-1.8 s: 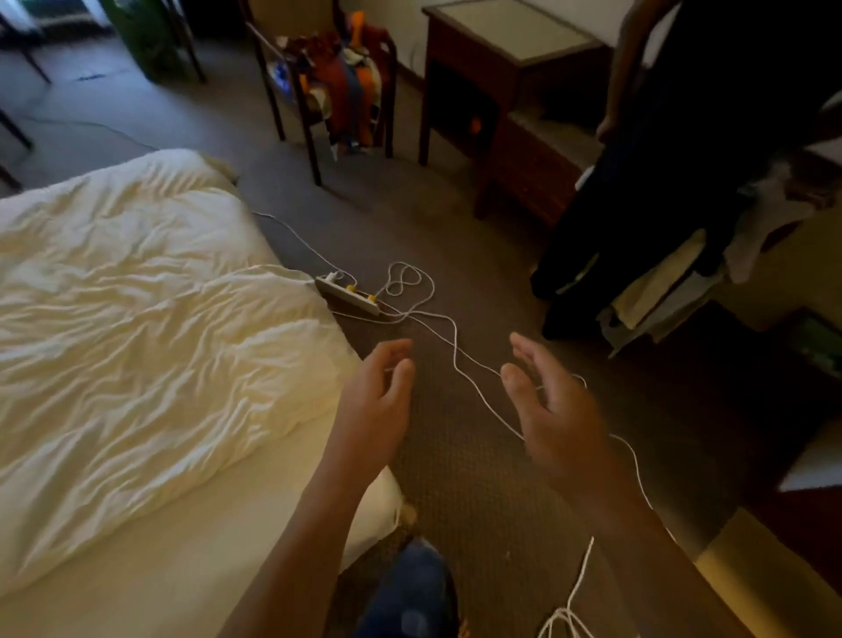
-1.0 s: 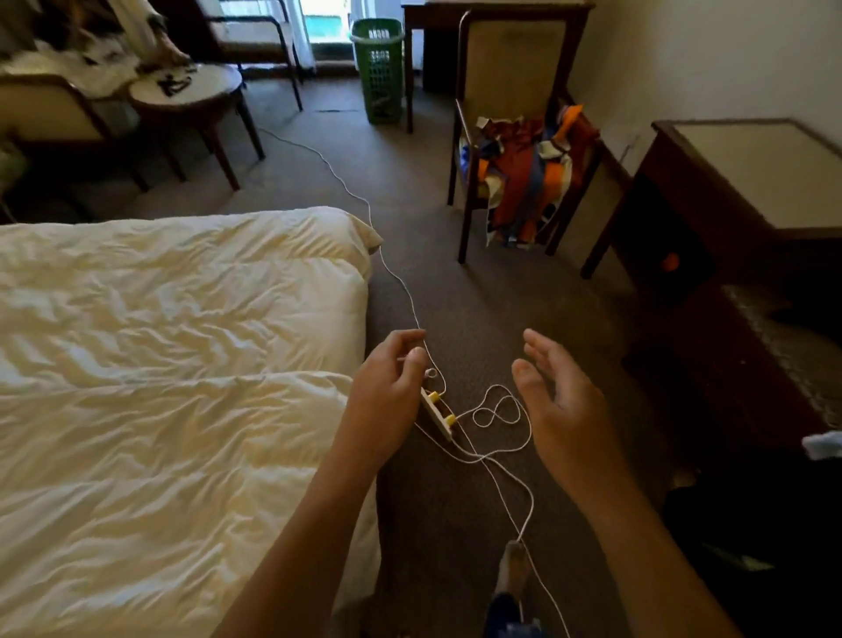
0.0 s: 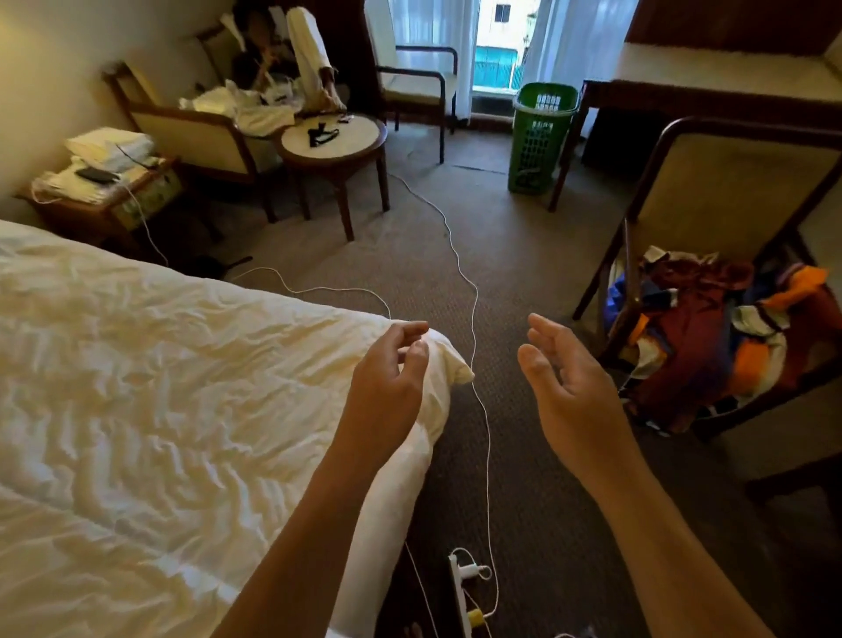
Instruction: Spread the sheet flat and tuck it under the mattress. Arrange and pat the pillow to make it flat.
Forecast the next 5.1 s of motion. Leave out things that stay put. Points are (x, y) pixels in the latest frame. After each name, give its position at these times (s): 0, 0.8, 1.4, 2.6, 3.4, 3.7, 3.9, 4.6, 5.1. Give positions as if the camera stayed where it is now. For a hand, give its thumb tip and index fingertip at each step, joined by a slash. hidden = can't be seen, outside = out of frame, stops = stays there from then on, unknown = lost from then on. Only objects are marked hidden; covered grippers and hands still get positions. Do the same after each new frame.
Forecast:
white quilted duvet: (118, 434) (118, 434) (118, 434) (118, 434) (118, 434) (118, 434) (118, 434) outside outside
left hand: (417, 338)/(431, 323) (424, 171)/(425, 163) (320, 125)/(318, 125) (72, 90)/(67, 87) outside outside outside outside outside
right hand: (525, 348)/(530, 310) (480, 132)/(469, 124) (349, 96)/(338, 96) (111, 71)/(100, 73) outside outside outside outside outside

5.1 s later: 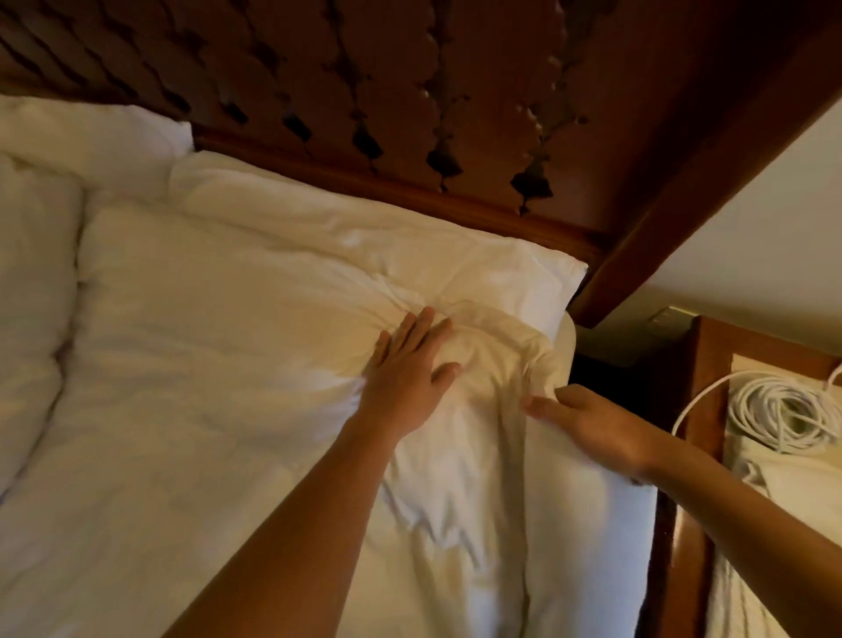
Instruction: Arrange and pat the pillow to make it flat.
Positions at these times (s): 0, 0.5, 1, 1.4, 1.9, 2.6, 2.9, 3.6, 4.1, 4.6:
white quilted duvet: (224, 434) (93, 507) (15, 529) (125, 414) (163, 394) (71, 407) (71, 399) (68, 492) (46, 588) (58, 524)
left hand: (453, 360)/(450, 319) (214, 517)/(206, 426) outside (8, 243)/(34, 252) (64, 249)/(74, 248) (131, 260)/(112, 225) (159, 250)/(147, 221) (123, 385)/(95, 348) (75, 620)/(39, 617) outside
right hand: (522, 393)/(527, 415) (261, 333)/(270, 343) (126, 268)/(103, 249) (118, 253)/(158, 258) (161, 212)/(203, 207) (170, 277)/(173, 237) (201, 260)/(207, 218) (171, 301)/(172, 260) (57, 432)/(55, 437) outside/(11, 388)

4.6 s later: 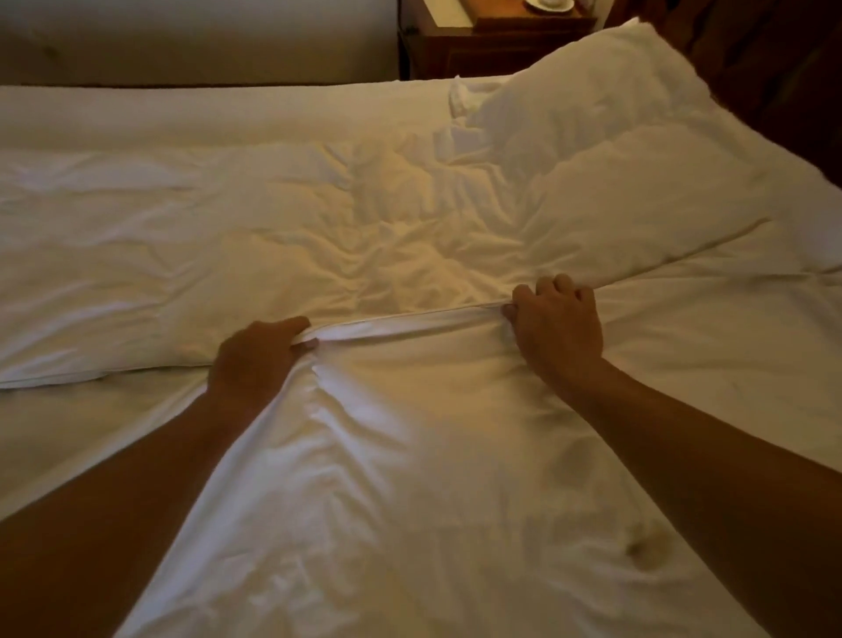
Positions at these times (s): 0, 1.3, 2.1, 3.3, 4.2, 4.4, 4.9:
white quilted duvet: (342, 355) (323, 360) (218, 380) (218, 380) (218, 380) (218, 380) hidden
left hand: (314, 341)/(305, 335) (415, 401)/(415, 361) outside/(333, 598) unknown
right hand: (514, 304)/(527, 308) (574, 348)/(601, 297) (632, 629)/(620, 528) unknown

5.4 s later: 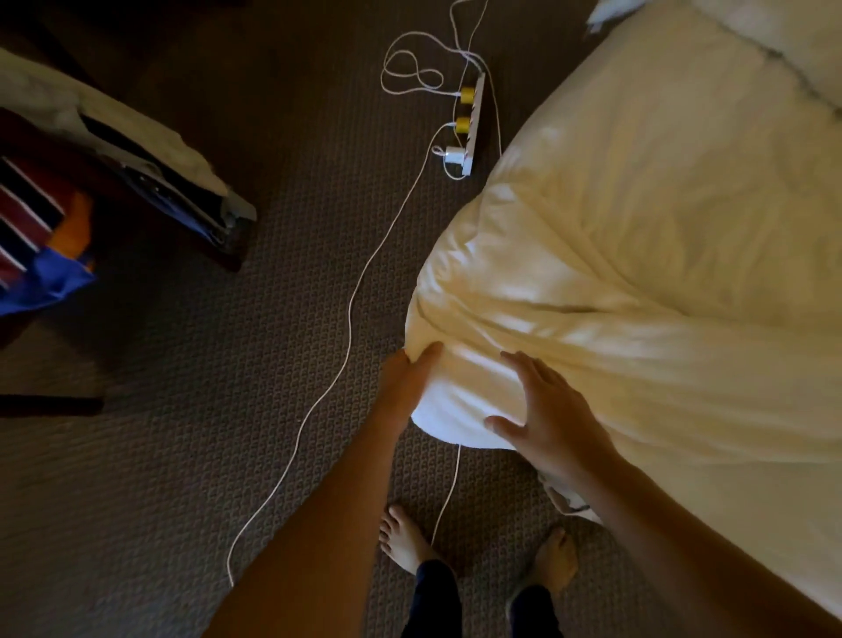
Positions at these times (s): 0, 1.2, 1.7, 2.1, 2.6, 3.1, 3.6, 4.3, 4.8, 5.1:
white quilted duvet: (684, 250) outside outside (808, 15) outside outside outside outside outside outside
left hand: (442, 341)/(432, 345) outside outside (605, 19)/(587, 27) outside (598, 68)/(602, 48) (572, 137)/(569, 115) (818, 38)/(817, 39) (807, 53)/(796, 63) (801, 54)/(798, 54)
right hand: (483, 418)/(504, 345) outside outside outside outside (638, 70)/(660, 62) (633, 191)/(648, 189) outside outside outside

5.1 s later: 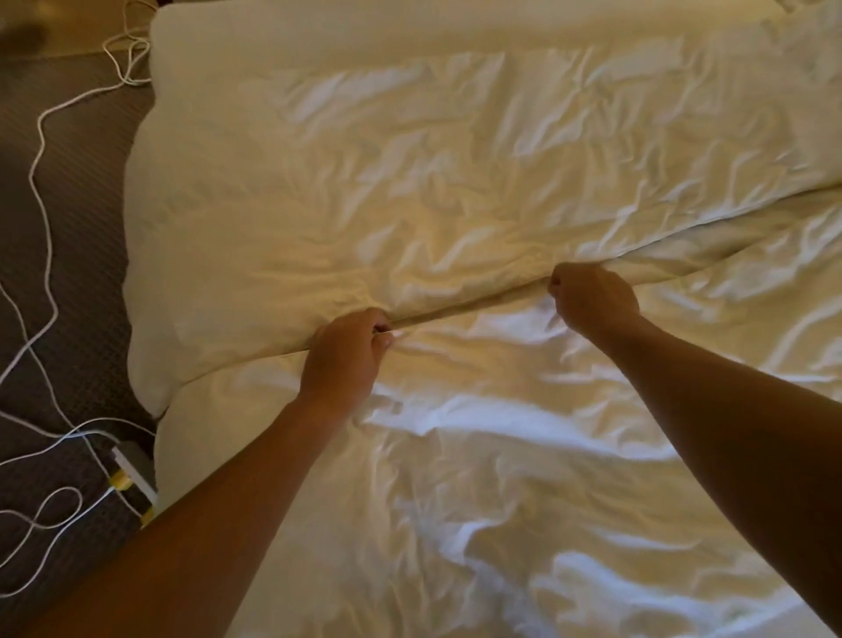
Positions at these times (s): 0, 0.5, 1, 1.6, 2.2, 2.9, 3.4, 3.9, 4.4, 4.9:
white quilted duvet: (579, 257) (580, 262) (594, 276) (607, 284) (720, 251) (720, 251) (720, 251) (629, 251) (604, 244) (587, 247)
left hand: (387, 335)/(384, 331) (414, 377)/(428, 337) (480, 519)/(479, 452) outside/(468, 636) outside (793, 445)/(747, 409) (676, 299)/(651, 275) (643, 293)/(608, 273) (673, 322)/(656, 287) (733, 441)/(708, 393)
right hand: (565, 285)/(558, 288) (483, 335)/(491, 291) (513, 498)/(520, 442) outside/(607, 570) outside outside (791, 272)/(785, 240) (726, 236)/(724, 232) (696, 311)/(677, 275) (750, 409)/(735, 365)

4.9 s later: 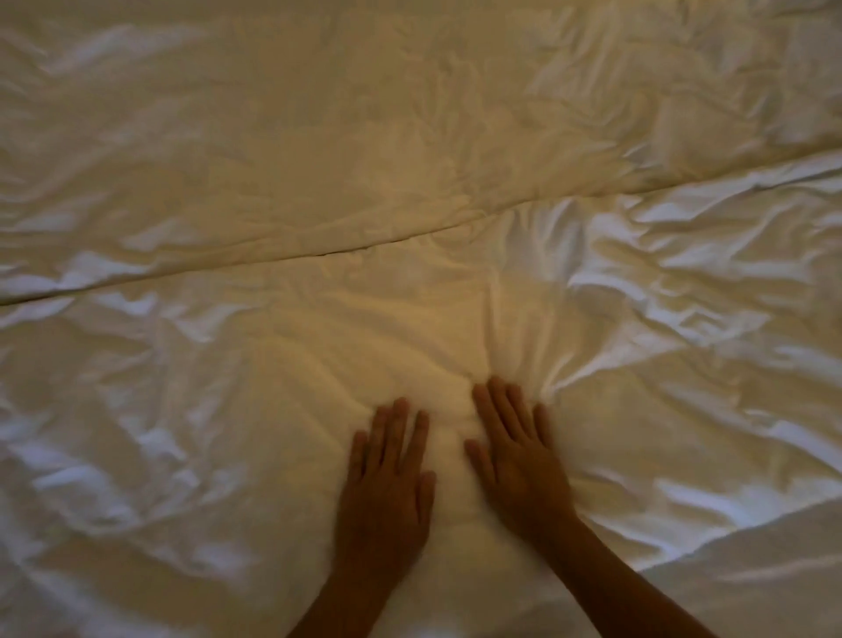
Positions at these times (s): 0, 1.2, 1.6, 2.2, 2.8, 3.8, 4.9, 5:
white quilted duvet: (434, 243) (505, 219) (505, 219) (505, 219) (534, 226) (578, 219) outside outside
left hand: (429, 474)/(422, 416) outside outside (692, 258)/(662, 231) (592, 203)/(577, 205) (663, 419)/(642, 376) outside outside
right hand: (472, 439)/(482, 388) outside outside (826, 236)/(814, 204) (740, 186)/(730, 189) (761, 382)/(755, 344) outside outside

